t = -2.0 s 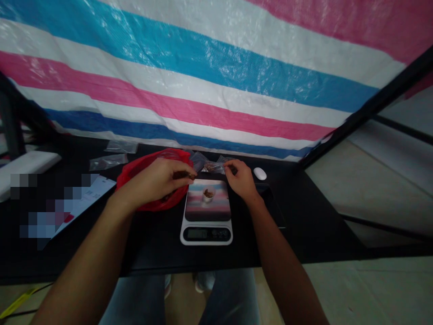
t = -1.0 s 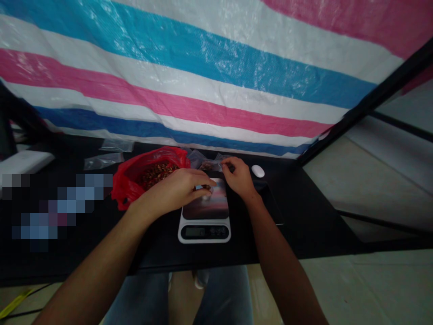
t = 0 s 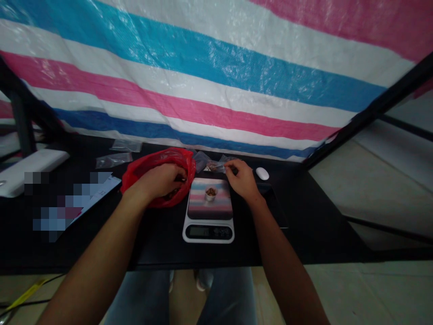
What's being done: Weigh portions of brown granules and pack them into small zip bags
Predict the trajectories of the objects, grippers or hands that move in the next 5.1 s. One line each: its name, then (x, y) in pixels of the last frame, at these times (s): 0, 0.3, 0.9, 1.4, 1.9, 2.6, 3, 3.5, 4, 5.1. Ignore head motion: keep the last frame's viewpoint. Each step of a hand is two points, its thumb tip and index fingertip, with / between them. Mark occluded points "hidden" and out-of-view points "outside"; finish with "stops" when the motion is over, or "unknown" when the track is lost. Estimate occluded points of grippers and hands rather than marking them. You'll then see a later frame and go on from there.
left hand: (179, 183)/(187, 183) (179, 178)/(185, 180) (211, 179)/(214, 177) (212, 189)/(217, 191) (192, 172)/(198, 174) (178, 186)/(184, 187) (179, 184)/(185, 186) (176, 187)/(185, 190) (178, 183)/(182, 186) (213, 184)/(213, 188)

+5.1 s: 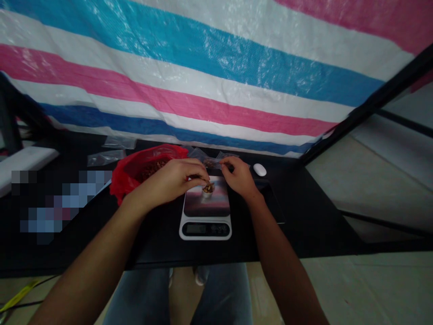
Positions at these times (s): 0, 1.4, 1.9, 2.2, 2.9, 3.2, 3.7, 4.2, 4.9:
left hand: (209, 181)/(209, 185) (211, 190)/(217, 190) (211, 190)/(218, 189) (210, 190)/(217, 188) (195, 190)/(196, 190) (196, 186)/(197, 190) (209, 187)/(212, 188) unknown

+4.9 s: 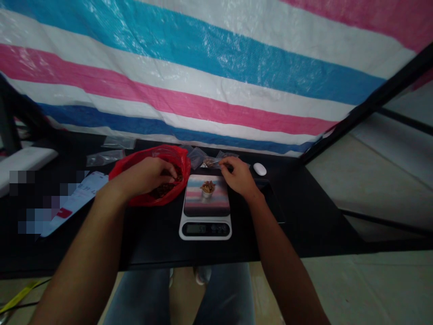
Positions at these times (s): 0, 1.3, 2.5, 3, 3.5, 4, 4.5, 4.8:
small clear plastic cup: (207, 190) (207, 190) (207, 186) (206, 181) (204, 179) (202, 170) (215, 171) (207, 188)
small clear zip bag: (212, 162) (223, 158) (191, 181) (193, 181) (193, 182) (195, 178) (193, 171) (195, 172)
left hand: (173, 180)/(176, 182) (219, 167)/(215, 164) (198, 194)/(202, 175) (204, 194)/(203, 174) (207, 194)/(206, 176) (208, 186)/(200, 175) (201, 176)/(200, 163) (199, 169)/(198, 171)
right hand: (223, 167)/(217, 166) (233, 157)/(230, 156) (209, 193)/(207, 182) (210, 187)/(203, 178) (202, 183)/(198, 174) (206, 179)/(203, 160) (216, 181)/(210, 162) (210, 195)/(206, 179)

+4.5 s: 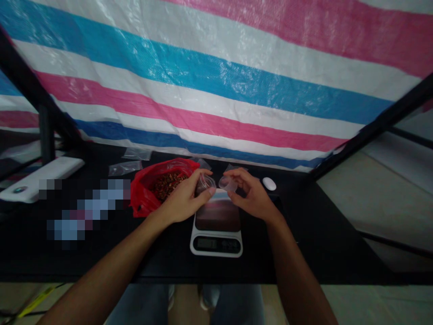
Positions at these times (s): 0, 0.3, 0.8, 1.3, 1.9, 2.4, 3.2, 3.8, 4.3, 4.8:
small clear plastic cup: (228, 185) (219, 201) stops
small clear zip bag: (206, 184) (208, 186) (214, 189) (214, 188) (216, 193) (216, 194) (245, 169) (236, 176) (233, 175) (233, 175)
red plastic bag of brown granules: (164, 184) (164, 184) (164, 184) (164, 184) (164, 184) (164, 184) (164, 184) (173, 175) (164, 188) (164, 188)
left hand: (214, 189)/(212, 177) (212, 183)/(210, 184) (217, 181)/(214, 184) (215, 178)/(211, 180) (219, 186)/(218, 185) (219, 185)/(219, 187) (151, 167)/(133, 161) (156, 165)/(164, 147) unknown
right hand: (227, 194)/(222, 176) (221, 209)/(217, 193) (226, 179)/(227, 186) (224, 181)/(225, 185) (223, 186)/(222, 189) (222, 186)/(221, 189) (243, 168)/(242, 164) (235, 173)/(232, 172) (249, 171)/(244, 166) (258, 167)/(255, 165)

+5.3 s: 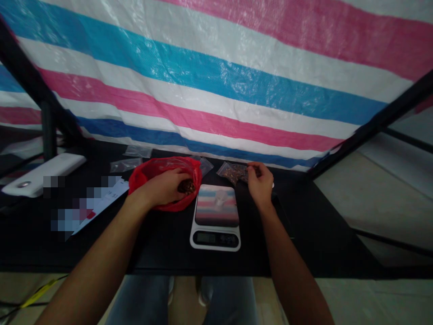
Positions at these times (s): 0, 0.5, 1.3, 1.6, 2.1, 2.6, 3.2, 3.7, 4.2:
right hand: (251, 167)/(247, 165) (246, 169)/(243, 167) (243, 170)/(239, 168) (241, 170)/(238, 168) (242, 170)/(237, 168) (241, 170)/(236, 169) stops

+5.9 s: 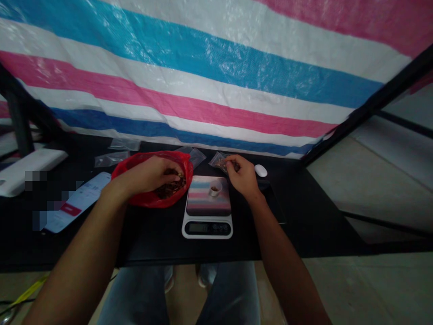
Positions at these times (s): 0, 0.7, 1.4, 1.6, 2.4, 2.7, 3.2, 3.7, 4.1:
left hand: (181, 178)/(183, 180) (217, 179)/(223, 183) (219, 179)/(224, 183) (219, 180)/(221, 188) (213, 181)/(229, 182) (197, 171)/(204, 175) (175, 187)/(182, 187) (173, 184)/(180, 186) (174, 182)/(179, 184)

